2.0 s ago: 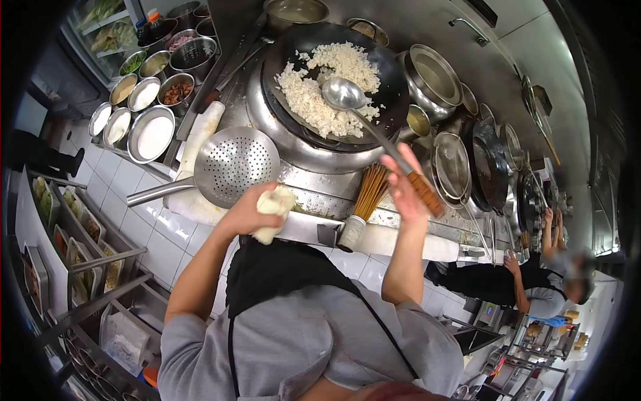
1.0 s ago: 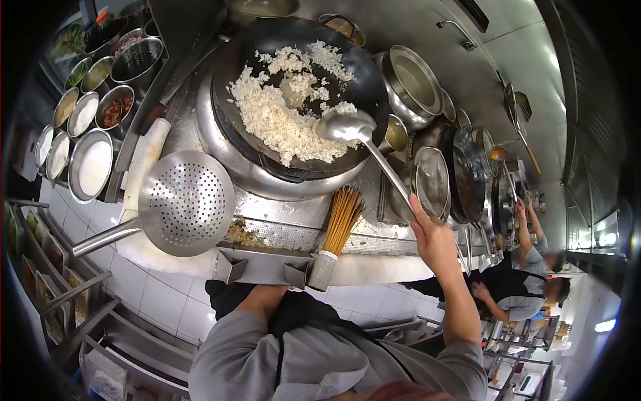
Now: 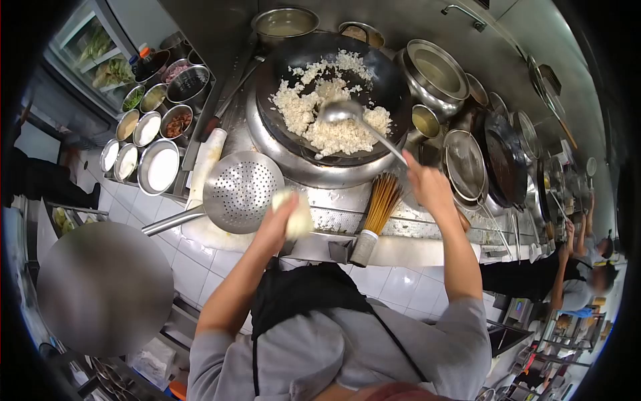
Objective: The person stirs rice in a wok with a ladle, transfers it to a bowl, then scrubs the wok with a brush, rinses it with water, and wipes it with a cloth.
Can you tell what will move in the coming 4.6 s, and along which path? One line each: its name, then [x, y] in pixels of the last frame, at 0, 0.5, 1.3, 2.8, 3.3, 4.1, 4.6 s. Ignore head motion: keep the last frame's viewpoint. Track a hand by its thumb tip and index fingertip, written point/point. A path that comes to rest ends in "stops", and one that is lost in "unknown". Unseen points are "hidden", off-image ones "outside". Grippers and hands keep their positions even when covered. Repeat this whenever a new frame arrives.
metal ladle with wooden handle: [381, 138] [387, 150] [376, 129] [377, 134] [386, 169] [376, 98] [415, 125]
large black wok: [334, 98] [333, 98] [319, 137] [333, 116] [336, 117] [326, 102] [325, 98]
bunched pale yellow cloth: [294, 213] [324, 160] [316, 227] [312, 200] [320, 175] [318, 159] [318, 160]
cooked white rice: [327, 116] [336, 125] [333, 105] [328, 97] [325, 128] [316, 108] [317, 105]
left hand: [292, 194]/[300, 198] [325, 144]/[328, 149] [320, 214]/[318, 210] [313, 191]/[316, 189] [321, 162]/[327, 164] [321, 148]/[321, 150] [321, 150]/[321, 151]
right hand: [412, 174]/[407, 152] [411, 181]/[408, 160] [400, 178]/[402, 157] [395, 179]/[397, 158] [414, 198]/[414, 176] [400, 131]/[397, 109] [445, 169]/[437, 139]

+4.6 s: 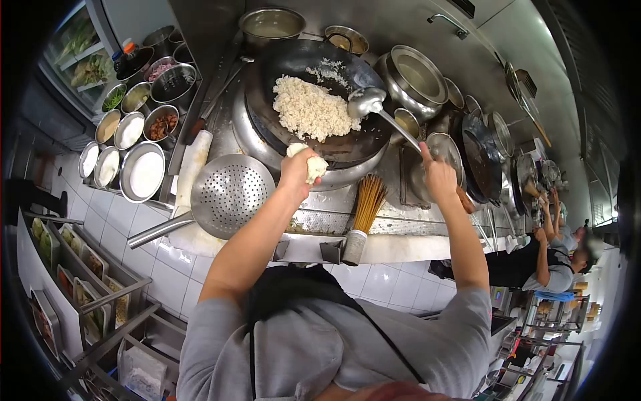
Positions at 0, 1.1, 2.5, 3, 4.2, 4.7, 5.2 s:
metal ladle with wooden handle: [401, 128] [381, 199] [376, 156] [373, 162] [388, 182] [387, 162] [339, 108]
large black wok: [319, 102] [329, 121] [321, 106] [323, 109] [335, 127] [326, 110] [328, 107]
bunched pale yellow cloth: [311, 163] [321, 186] [316, 164] [315, 161] [324, 176] [317, 161] [312, 164]
cooked white rice: [312, 108] [337, 129] [321, 105] [325, 105] [317, 132] [314, 120] [311, 110]
left hand: [315, 153]/[315, 154] [319, 166]/[327, 167] [319, 149]/[319, 154] [316, 146]/[318, 148] [321, 164]/[329, 168] [318, 150]/[320, 152] [314, 150]/[315, 153]
right hand: [429, 170]/[422, 142] [417, 234]/[412, 212] [391, 191]/[392, 174] [392, 187]/[391, 176] [422, 217]/[417, 196] [410, 210]/[415, 186] [337, 127]/[335, 115]

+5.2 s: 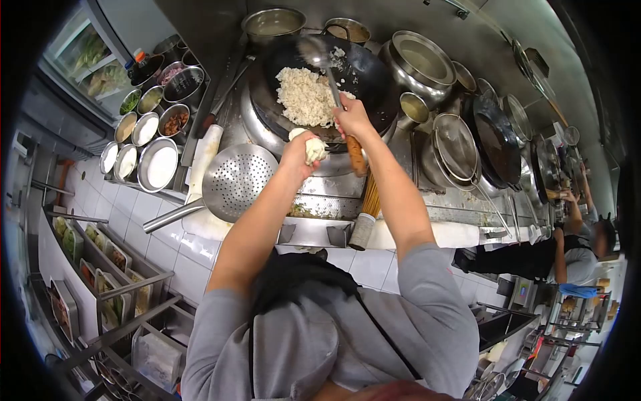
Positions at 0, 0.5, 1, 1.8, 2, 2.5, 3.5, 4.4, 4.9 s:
metal ladle with wooden handle: [335, 92] [336, 109] [386, 139] [355, 178] [366, 166] [378, 131] [374, 181] [352, 151] [338, 139]
bunched pale yellow cloth: [312, 147] [310, 147] [316, 145] [315, 154] [316, 159] [319, 145] [323, 154] [273, 250] [298, 261]
cooked white rice: [307, 96] [316, 103] [313, 103] [307, 106] [308, 113] [308, 104] [330, 115] [310, 107] [311, 102]
left hand: [313, 134]/[315, 137] [313, 134]/[315, 137] [316, 131]/[319, 134] [312, 148]/[318, 151] [312, 144]/[320, 147] [317, 133]/[321, 135] [319, 138]/[324, 140] [276, 263]/[290, 239] [345, 273]/[345, 272]
right hand: [334, 110]/[332, 100] [349, 134]/[347, 110] [392, 176]/[399, 151] [382, 227]/[377, 188] [388, 206]/[384, 173] [389, 169]/[393, 141] [403, 226]/[396, 194] [362, 188]/[366, 163] [365, 182]/[362, 151]

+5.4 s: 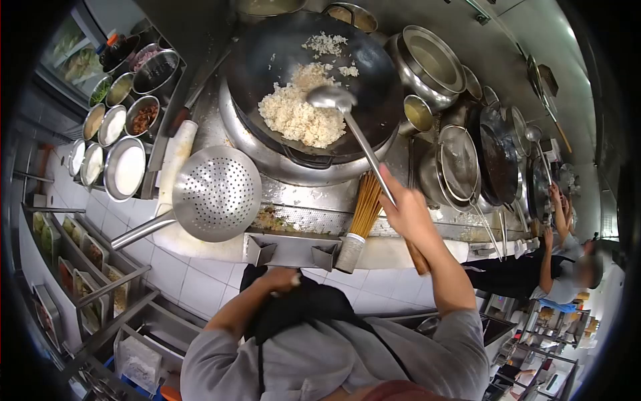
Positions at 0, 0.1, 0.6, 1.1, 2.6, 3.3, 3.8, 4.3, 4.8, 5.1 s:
metal ladle with wooden handle: [367, 150] [377, 156] [347, 130] [362, 143] [354, 132] [361, 180] [361, 184] [344, 202] [353, 208] [342, 196]
large black wok: [314, 88] [314, 88] [317, 85] [316, 81] [319, 87] [320, 93] [318, 90] [315, 107] [311, 113] [310, 110]
bunched pale yellow cloth: [294, 280] [255, 296] [296, 164] [304, 158] [248, 301] [311, 171] [306, 198] [304, 213] stops
cooked white rice: [302, 110] [303, 111] [306, 115] [303, 112] [318, 118] [307, 127] [305, 137] [301, 161] stops
left hand: [292, 284]/[292, 278] [262, 300]/[264, 289] [291, 138]/[305, 153] [307, 146]/[309, 150] [254, 312]/[262, 294] [311, 152]/[312, 153] [306, 187]/[303, 182] [307, 205]/[304, 199] stops
right hand: [386, 200]/[387, 167] [397, 204]/[399, 172] [356, 176]/[363, 146] [375, 186]/[380, 159] [369, 170]/[370, 140] [370, 225]/[378, 194] [369, 247]/[380, 216] [359, 265]/[366, 232] [367, 257]/[374, 225] [365, 252]/[367, 219]

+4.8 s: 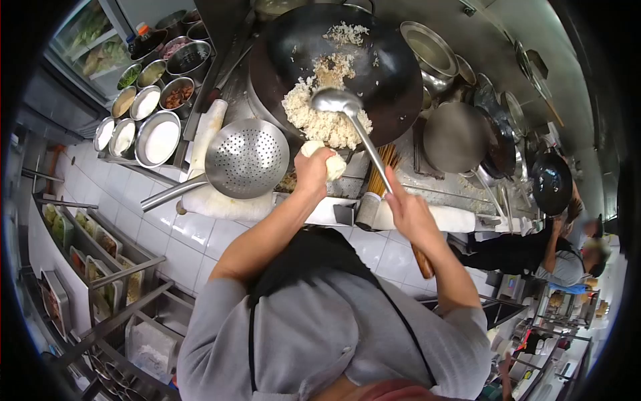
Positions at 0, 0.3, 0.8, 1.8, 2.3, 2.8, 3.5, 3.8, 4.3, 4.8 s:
metal ladle with wooden handle: [372, 150] [362, 142] [369, 141] [379, 133] [370, 104] [369, 101] [380, 96] [390, 97] [351, 64] [382, 59]
bunched pale yellow cloth: [330, 161] [329, 166] [330, 168] [326, 164] [321, 158] [327, 154] [325, 148] [317, 145] [283, 145] [290, 141]
cooked white rice: [325, 116] [324, 118] [324, 120] [321, 116] [324, 116] [324, 114] [330, 115] [327, 115] [302, 110] [309, 104]
left hand: [330, 151]/[329, 148] [330, 157]/[327, 152] [329, 159]/[325, 152] [326, 153]/[322, 147] [325, 146]/[325, 146] [327, 142]/[328, 141] [326, 134]/[327, 135] [319, 130]/[321, 133] [287, 132]/[289, 133] [295, 128]/[297, 131]
right hand: [387, 192]/[390, 164] [384, 188]/[384, 161] [390, 188]/[391, 162] [397, 175]/[401, 148] [385, 141]/[391, 116] [388, 139]/[389, 115] [394, 129]/[397, 109] [405, 135]/[408, 115] [378, 100]/[374, 75] [406, 99]/[405, 75]

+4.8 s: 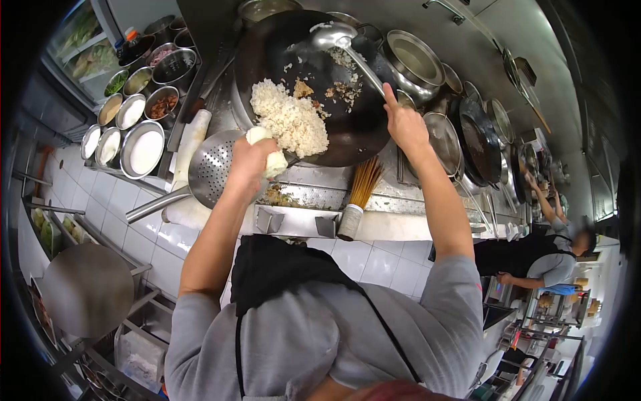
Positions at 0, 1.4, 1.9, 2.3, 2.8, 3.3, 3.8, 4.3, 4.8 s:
metal ladle with wooden handle: [367, 70] [357, 104] [365, 85] [385, 134] [398, 111] [404, 164] [412, 156] [383, 131] [403, 154]
bunched pale yellow cloth: [270, 155] [248, 155] [260, 154] [254, 155] [262, 159] [280, 153] [270, 152] [272, 158] [266, 156]
left hand: [276, 143]/[277, 146] [256, 141]/[258, 144] [266, 142]/[267, 145] [258, 142]/[257, 142] [266, 147]/[266, 148] [282, 142]/[282, 140] [274, 139]/[273, 140] [273, 147]/[271, 143] [270, 147]/[268, 144]
right hand: [389, 111]/[389, 86] [391, 140]/[385, 117] [384, 121]/[385, 100] [406, 175]/[406, 152] [412, 152]/[414, 130] [419, 205]/[421, 184] [419, 204]/[425, 185] [398, 170]/[401, 146] [413, 203]/[421, 180]

